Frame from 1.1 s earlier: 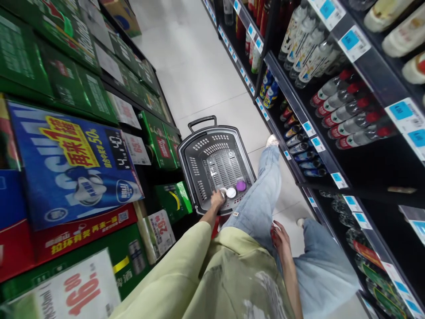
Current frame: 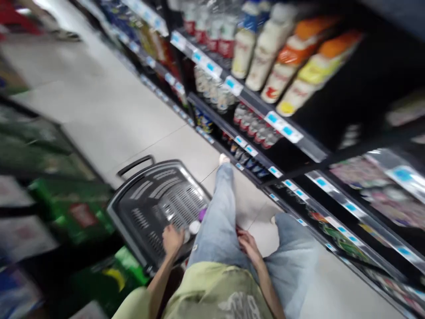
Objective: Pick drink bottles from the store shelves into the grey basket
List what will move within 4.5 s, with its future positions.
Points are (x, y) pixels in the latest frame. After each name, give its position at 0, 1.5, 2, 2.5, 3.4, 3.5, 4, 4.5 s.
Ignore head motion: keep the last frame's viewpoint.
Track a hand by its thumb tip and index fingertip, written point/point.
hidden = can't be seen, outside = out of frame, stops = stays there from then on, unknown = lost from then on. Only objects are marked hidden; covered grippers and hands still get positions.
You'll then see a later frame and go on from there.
white and yellow drink cup: hidden hidden outside outside (295, 249) (293, 247) (288, 245) (279, 239)

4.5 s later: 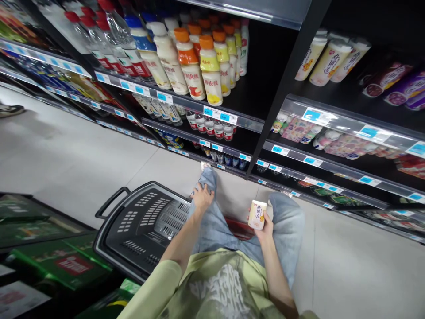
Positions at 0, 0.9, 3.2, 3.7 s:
white and yellow drink cup: (257, 214) (241, 233) (189, 215) (189, 215)
left hand: (212, 190)/(206, 187) (241, 243)/(240, 222) (186, 222)/(188, 223) (210, 221)/(213, 220)
right hand: (262, 210)/(259, 206) (242, 213)/(237, 222) unknown

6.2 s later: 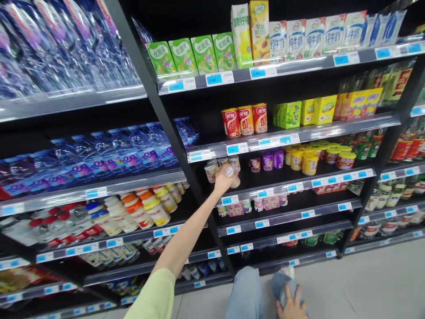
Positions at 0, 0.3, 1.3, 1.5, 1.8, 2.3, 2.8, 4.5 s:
pale yellow and pink drink cup: (228, 172) (248, 248) outside outside outside outside outside outside
left hand: (235, 174)/(231, 168) (248, 239)/(241, 226) outside outside outside outside outside outside
right hand: (279, 300)/(281, 289) (278, 302)/(284, 290) outside outside outside outside outside outside

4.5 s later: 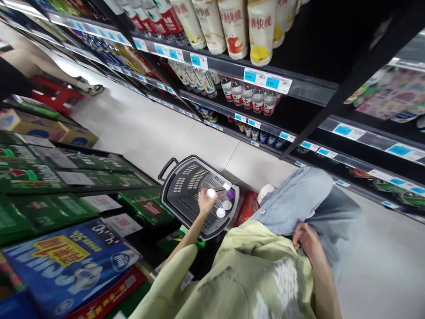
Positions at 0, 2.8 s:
pale yellow and pink drink cup: (211, 195) (221, 192)
right hand: (303, 224)/(297, 232) (283, 210)/(286, 216)

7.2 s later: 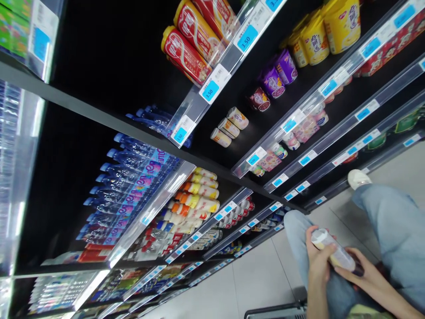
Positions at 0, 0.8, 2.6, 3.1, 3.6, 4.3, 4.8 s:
cream drink cup with white lid: (333, 251) (344, 252) (352, 292) outside outside outside outside
left hand: (338, 248)/(318, 230) (327, 238)/(325, 229) outside/(334, 286) outside outside outside outside
right hand: (338, 265)/(340, 252) (350, 242)/(338, 251) (350, 269)/(356, 285) (346, 268)/(358, 276) (347, 270)/(362, 271) (352, 277)/(362, 277) (347, 280)/(359, 275)

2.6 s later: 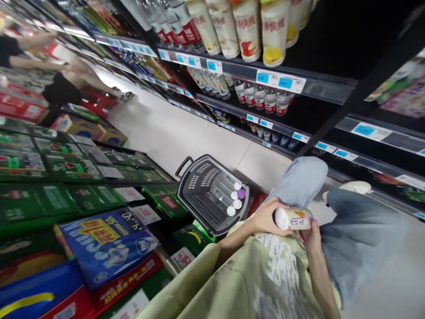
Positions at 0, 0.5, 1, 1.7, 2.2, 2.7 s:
cream drink cup with white lid: (294, 219) (232, 195) (220, 208) (228, 204) (230, 204) (227, 202)
left hand: (291, 237)/(289, 209) (233, 195)/(227, 194) (226, 208)/(220, 204) (231, 204)/(228, 202) (230, 206)/(231, 204) (227, 204)/(228, 204)
right hand: (309, 216)/(292, 214) (304, 211)/(299, 215) (301, 211)/(305, 217) (298, 214)/(304, 219) (294, 212)/(301, 216) (298, 206)/(299, 214)

